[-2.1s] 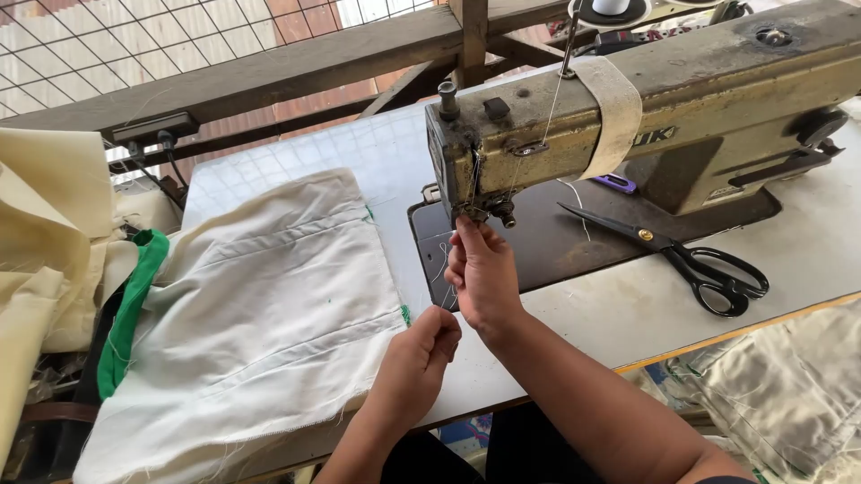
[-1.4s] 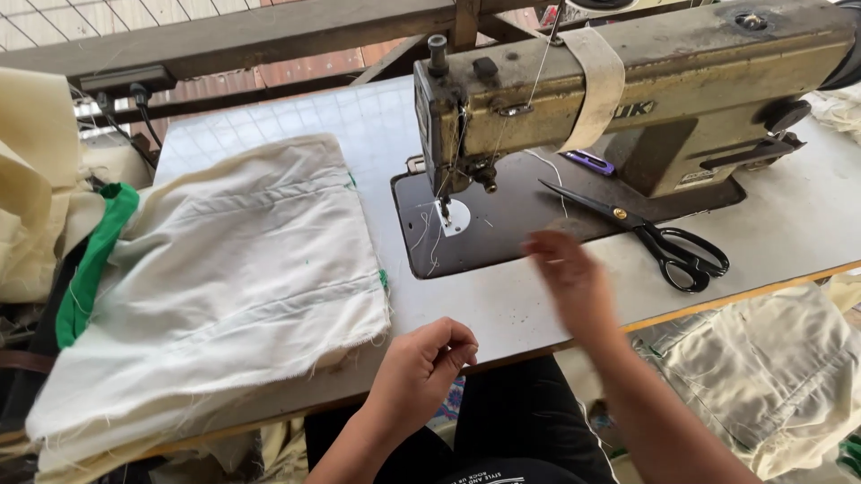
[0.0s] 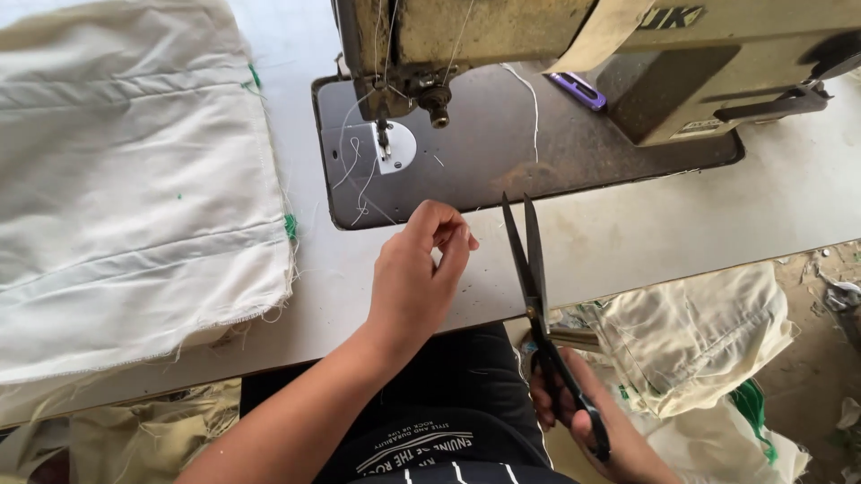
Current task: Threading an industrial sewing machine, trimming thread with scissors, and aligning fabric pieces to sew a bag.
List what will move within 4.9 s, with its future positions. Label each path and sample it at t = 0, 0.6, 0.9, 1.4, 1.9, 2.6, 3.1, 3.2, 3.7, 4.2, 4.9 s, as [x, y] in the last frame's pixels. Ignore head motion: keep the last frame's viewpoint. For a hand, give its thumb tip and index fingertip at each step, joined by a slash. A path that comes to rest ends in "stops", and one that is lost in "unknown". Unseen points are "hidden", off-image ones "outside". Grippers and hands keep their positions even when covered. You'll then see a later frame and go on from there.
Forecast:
black tailor scissors: [538, 320] [523, 333] [553, 306] [565, 152] [578, 164] stops
white needle thread: [366, 191] [373, 181] [364, 178] [347, 102] [338, 94] [347, 99] [351, 100] [355, 101] [376, 131] [360, 119] [368, 121]
left hand: [457, 236]/[456, 243] [460, 246]/[464, 252] [456, 242]/[463, 252] [361, 140]/[357, 155] [367, 133]/[365, 139] [371, 132]/[373, 138] [372, 131]/[373, 138] [376, 133]/[375, 137] [389, 145]/[390, 154] [369, 134]/[370, 139] [368, 133]/[371, 135]
right hand: [585, 416]/[529, 367] [540, 419]/[527, 383] [549, 387]/[554, 362] [549, 194]/[531, 165] [438, 118]/[457, 134] [438, 119]/[450, 132] [402, 124]/[412, 128] [405, 125]/[410, 126] [396, 151]/[404, 147] [385, 133]/[405, 146] [386, 131]/[403, 144]

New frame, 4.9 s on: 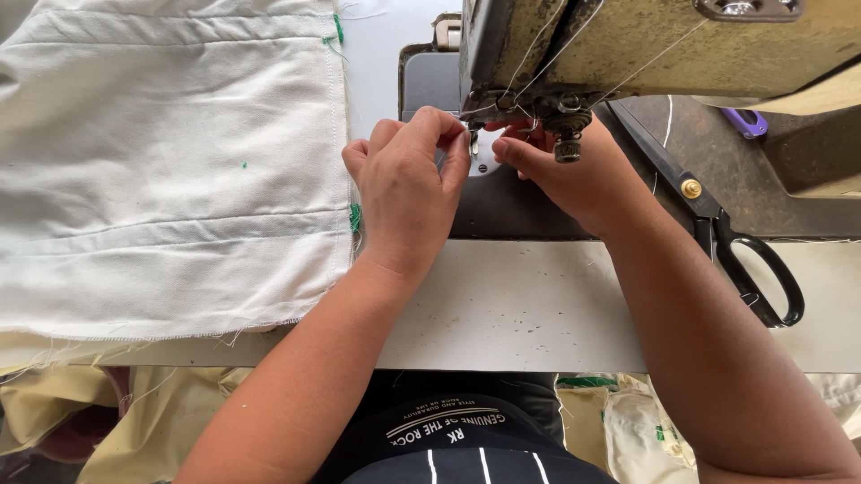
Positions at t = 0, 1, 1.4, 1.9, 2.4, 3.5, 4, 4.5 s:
white needle thread: [464, 121] [473, 126] [450, 135] [485, 255] [530, 146] [474, 143] [481, 131] [462, 120]
left hand: [460, 135]/[464, 140] [467, 131]/[467, 141] [442, 153]/[435, 132] [511, 367]/[517, 354] [491, 259]/[463, 171] [462, 151]/[469, 135] [468, 141]/[471, 148] [433, 121]/[424, 128]
right hand: [482, 137]/[499, 153] [472, 125]/[489, 154] [518, 167]/[525, 186] [536, 365]/[539, 383] [510, 244]/[542, 179] [509, 160]/[500, 170] [510, 139]/[505, 142] [500, 124]/[495, 122]

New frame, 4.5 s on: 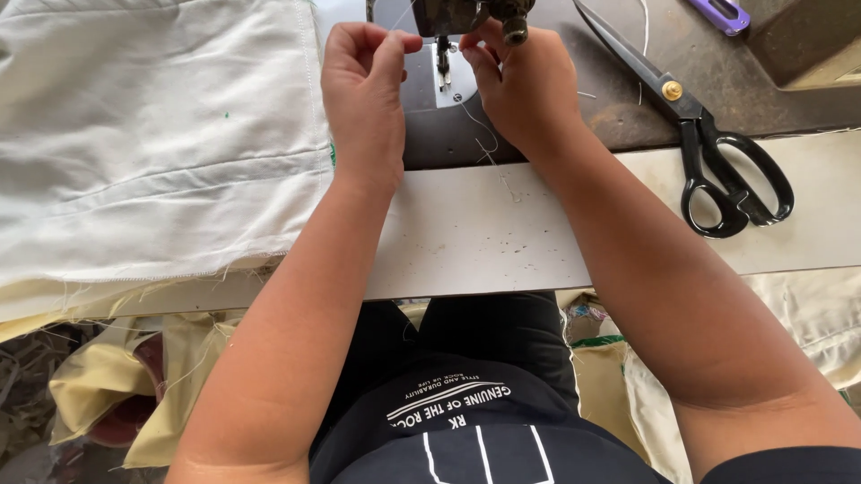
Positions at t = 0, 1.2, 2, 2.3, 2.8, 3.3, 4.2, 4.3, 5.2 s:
white needle thread: [433, 43] [441, 47] [445, 58] [449, 61] [447, 73] [453, 65] [480, 36] [480, 35] [484, 189]
left hand: [400, 38]/[391, 47] [405, 98]/[403, 42] [438, 70]/[435, 57] [439, 71]/[443, 75] [438, 92]/[442, 91] [443, 87]/[445, 91] [447, 39]/[448, 44] [440, 40]/[444, 51] [523, 373]/[568, 353]
right hand: [475, 50]/[470, 48] [473, 53]/[469, 52] [465, 72]/[454, 46] [468, 73]/[465, 74] [507, 58]/[498, 32] [470, 61]/[470, 63] [593, 15]/[602, 44] [580, 7]/[590, 37] [503, 335]/[487, 331]

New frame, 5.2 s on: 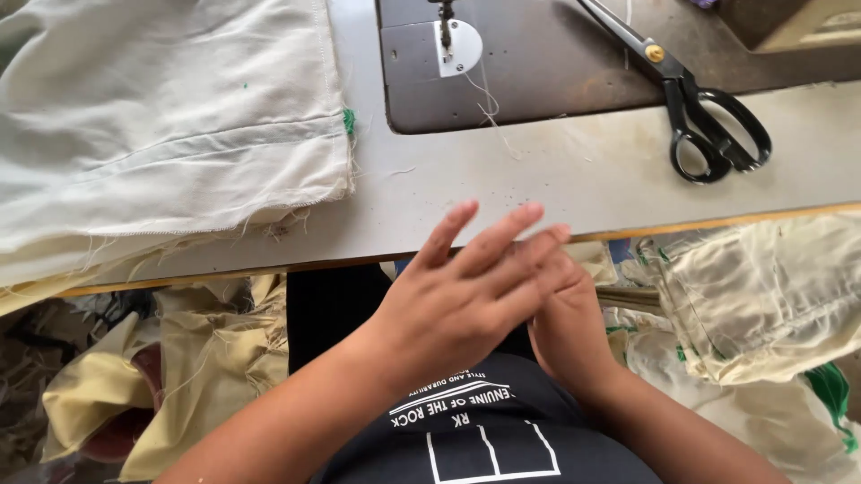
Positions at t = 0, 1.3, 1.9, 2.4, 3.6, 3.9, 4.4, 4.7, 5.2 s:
white needle thread: [482, 121] [471, 251] [471, 252] [419, 24] [425, 6] [427, 7] [431, 11] stops
left hand: [525, 284]/[565, 264] [519, 297]/[512, 318] [520, 298]/[509, 317] [390, 43]/[399, 59] [403, 17]/[405, 32] [409, 22]/[411, 31] [411, 19]/[412, 28] [414, 14]/[414, 26] [420, 11]/[409, 31]
right hand: [504, 267]/[489, 265] [547, 328]/[543, 321] [534, 319]/[533, 323] [524, 69]/[516, 73] [541, 37]/[523, 18] [545, 31]/[528, 32] [512, 16]/[533, 12] [485, 16]/[503, 24] [459, 32]/[478, 30]

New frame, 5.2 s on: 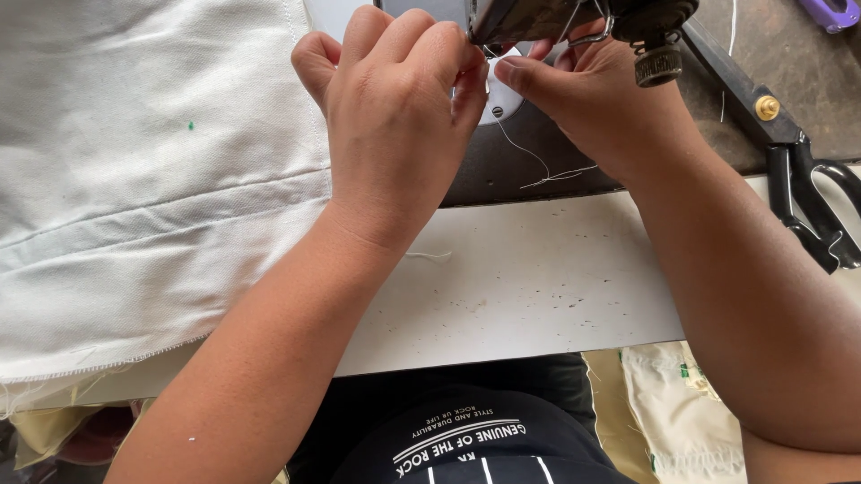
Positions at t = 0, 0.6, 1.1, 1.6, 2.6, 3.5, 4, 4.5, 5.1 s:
white needle thread: [484, 56] [480, 56] [483, 56] [490, 73] [478, 62] [479, 56] [484, 55] [474, 32] [504, 208]
left hand: [461, 51]/[446, 89] [456, 60]/[453, 83] [470, 45]/[449, 80] [466, 62]/[466, 91] [468, 70]/[460, 87] [470, 62]/[461, 80] [480, 62]/[466, 75] [473, 48]/[472, 55] [539, 295]/[549, 279]
right hand: [506, 63]/[532, 61] [507, 63]/[522, 69] [492, 60]/[499, 63] [504, 77]/[508, 56] [528, 69]/[532, 62] [522, 67]/[525, 69] [502, 61]/[505, 54] [518, 78]/[509, 74] [558, 301]/[558, 304]

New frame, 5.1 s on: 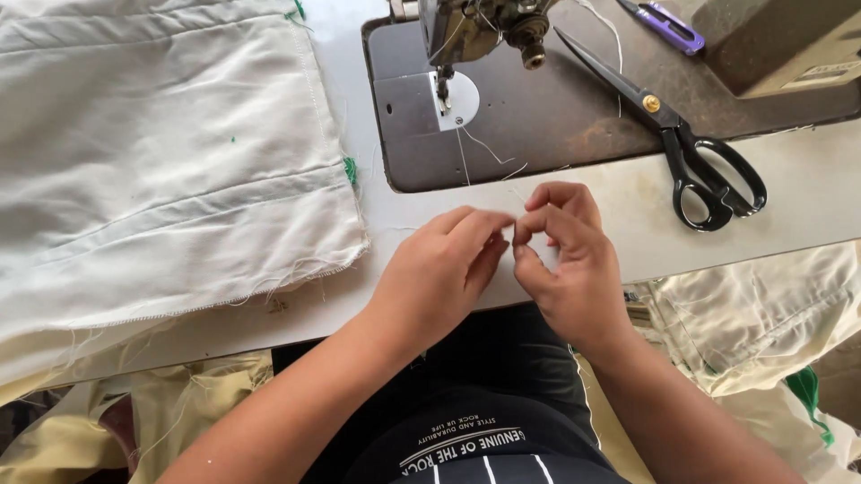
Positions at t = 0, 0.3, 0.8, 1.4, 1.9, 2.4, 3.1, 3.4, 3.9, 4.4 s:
white needle thread: [467, 177] [462, 189] [462, 187] [385, 55] [436, 85] [425, 80] [431, 87] stops
left hand: [500, 241]/[506, 227] [499, 274]/[504, 273] [495, 275]/[497, 279] [286, 17]/[286, 30] [431, 97]/[429, 103] [416, 81]/[414, 92] [426, 89]/[422, 106] stops
right hand: [517, 248]/[515, 246] [519, 284]/[517, 281] [528, 270]/[529, 274] [536, 90]/[539, 49] [519, 81]/[514, 103] [510, 90]/[528, 99] [510, 84]/[524, 91] [508, 83]/[515, 84] [484, 69]/[466, 38] [477, 68]/[463, 35]

